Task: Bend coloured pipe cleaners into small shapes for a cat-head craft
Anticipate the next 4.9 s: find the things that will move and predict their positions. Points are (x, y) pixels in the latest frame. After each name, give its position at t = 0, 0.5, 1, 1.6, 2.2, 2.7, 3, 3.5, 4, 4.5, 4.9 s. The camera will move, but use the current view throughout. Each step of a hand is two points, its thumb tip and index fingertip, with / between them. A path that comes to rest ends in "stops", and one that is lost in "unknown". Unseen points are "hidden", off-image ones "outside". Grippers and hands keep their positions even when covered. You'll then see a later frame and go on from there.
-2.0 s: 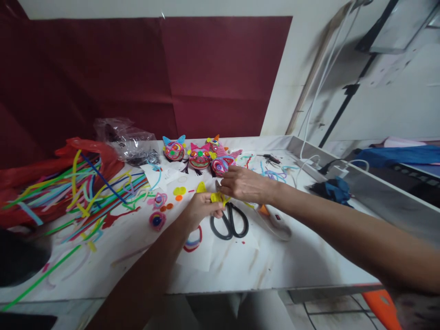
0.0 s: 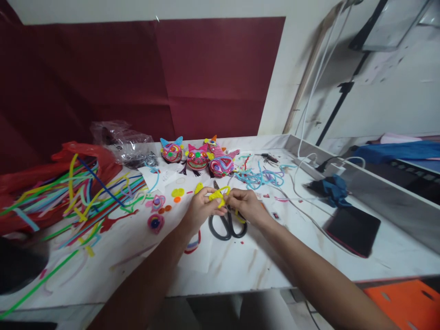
yellow pipe cleaner: (218, 195) (222, 206) (220, 203) (220, 205) (216, 201) stops
thin bent white stick: hidden (231, 183) (230, 183) (230, 185) (230, 186) (243, 218) (240, 224) (238, 224) (235, 222) (234, 222) (228, 184)
left hand: (226, 198)/(217, 193) (220, 198)/(223, 202) (218, 196)/(217, 200) (225, 203)/(222, 205) (221, 197)/(216, 200) (220, 194)/(216, 198) (221, 196)/(216, 199) (223, 197)/(217, 203) stops
right hand: (223, 197)/(227, 206) (222, 203)/(230, 210) (221, 203)/(224, 208) (221, 206)/(226, 212) (234, 207)/(230, 199) (234, 210)/(238, 212) (233, 206)/(236, 205) (223, 202)/(225, 206) (222, 190)/(222, 203) (230, 189)/(224, 198) (220, 199)/(223, 201)

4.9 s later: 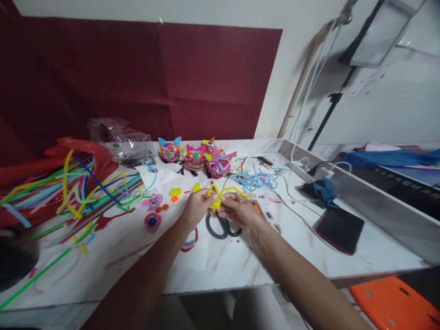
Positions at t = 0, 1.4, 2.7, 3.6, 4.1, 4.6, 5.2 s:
thin bent white stick: (225, 183) (227, 182) (232, 221) (238, 226) (236, 223) (234, 221) (233, 221)
left hand: (222, 196)/(216, 199) (225, 200)/(222, 201) (223, 208)/(222, 214) (231, 208)/(227, 216) (229, 201)/(226, 206) (227, 198)/(223, 203) (224, 196)/(218, 195)
right hand: (218, 198)/(221, 201) (222, 194)/(226, 196) (221, 196)/(222, 200) (221, 199)/(223, 188) (225, 202)/(222, 198) (222, 202)/(223, 197) (222, 201)/(225, 192)

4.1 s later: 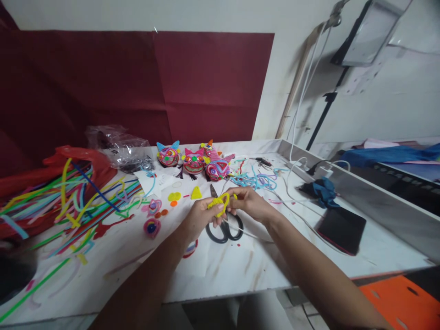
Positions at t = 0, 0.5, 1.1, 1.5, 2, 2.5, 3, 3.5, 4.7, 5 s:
yellow pipe cleaner: (219, 203) (217, 200) (216, 201) (217, 203) (218, 208) (220, 209) (218, 207) (218, 207) (222, 213) (223, 215)
thin bent white stick: (235, 227) (234, 225) (233, 225) (228, 184) (230, 203) (233, 225) (236, 226) stops
left hand: (228, 205)/(225, 209) (226, 202)/(222, 207) (223, 200)/(218, 198) (221, 199)/(218, 202) unknown
right hand: (224, 206)/(221, 202) (221, 206)/(222, 201) (221, 205)/(224, 196) (222, 209)/(223, 194) (224, 209)/(225, 192) (224, 210)/(227, 194) (226, 208)/(227, 197) (226, 209)/(225, 193) (223, 213)/(224, 204) (224, 213)/(226, 205)

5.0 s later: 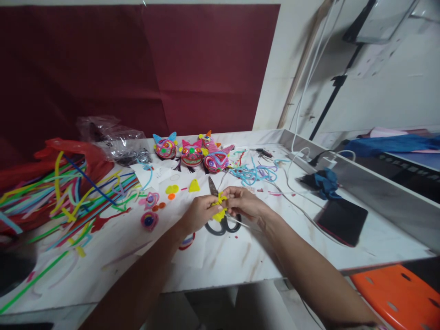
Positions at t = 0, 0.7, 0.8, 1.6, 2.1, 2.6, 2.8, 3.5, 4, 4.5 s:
left hand: (221, 207)/(219, 212) (226, 207)/(224, 209) (226, 208)/(224, 210) (230, 207)/(221, 206) (227, 204)/(218, 201) (221, 199)/(214, 197) stops
right hand: (221, 206)/(222, 198) (224, 196)/(217, 195) (222, 199)/(218, 197) (221, 203)/(224, 201) (223, 205)/(221, 205) (223, 202)/(221, 194) (222, 202)/(219, 192) (221, 198)/(225, 191) (218, 202)/(225, 194) (217, 198)/(221, 193)

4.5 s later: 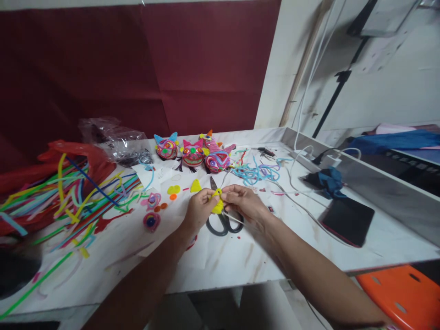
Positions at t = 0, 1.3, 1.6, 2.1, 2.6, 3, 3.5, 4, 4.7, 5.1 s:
left hand: (220, 197)/(217, 198) (224, 196)/(218, 201) (219, 192)/(214, 195) (218, 194)/(215, 196) (218, 194)/(216, 194) (218, 194)/(216, 199) (220, 194)/(213, 192) (215, 190)/(213, 196) (208, 184)/(219, 190) (217, 187)/(222, 198)
right hand: (219, 198)/(223, 193) (217, 201)/(219, 202) (218, 201)/(220, 195) (217, 204)/(219, 203) (219, 201)/(222, 199) (219, 196)/(221, 194) (219, 198)/(220, 200) (215, 205)/(221, 207) (221, 194)/(219, 195) (219, 196)/(221, 199)

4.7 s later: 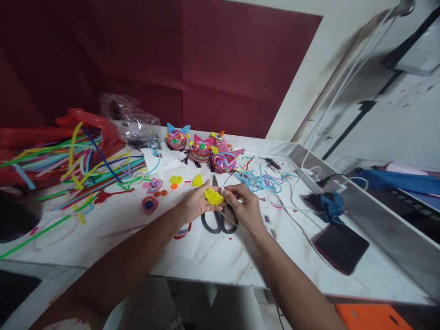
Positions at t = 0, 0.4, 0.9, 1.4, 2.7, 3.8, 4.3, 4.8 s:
yellow pipe cleaner: (213, 196) (222, 197) (222, 199) (222, 202) (221, 196) (192, 167) (189, 178) (187, 181)
left hand: (212, 180)/(221, 189) (220, 185)/(222, 197) (224, 192)/(220, 196) (226, 194)/(221, 199) (221, 193)/(218, 198) (193, 174)/(189, 174) (189, 183)/(185, 180) (191, 177)/(191, 175)

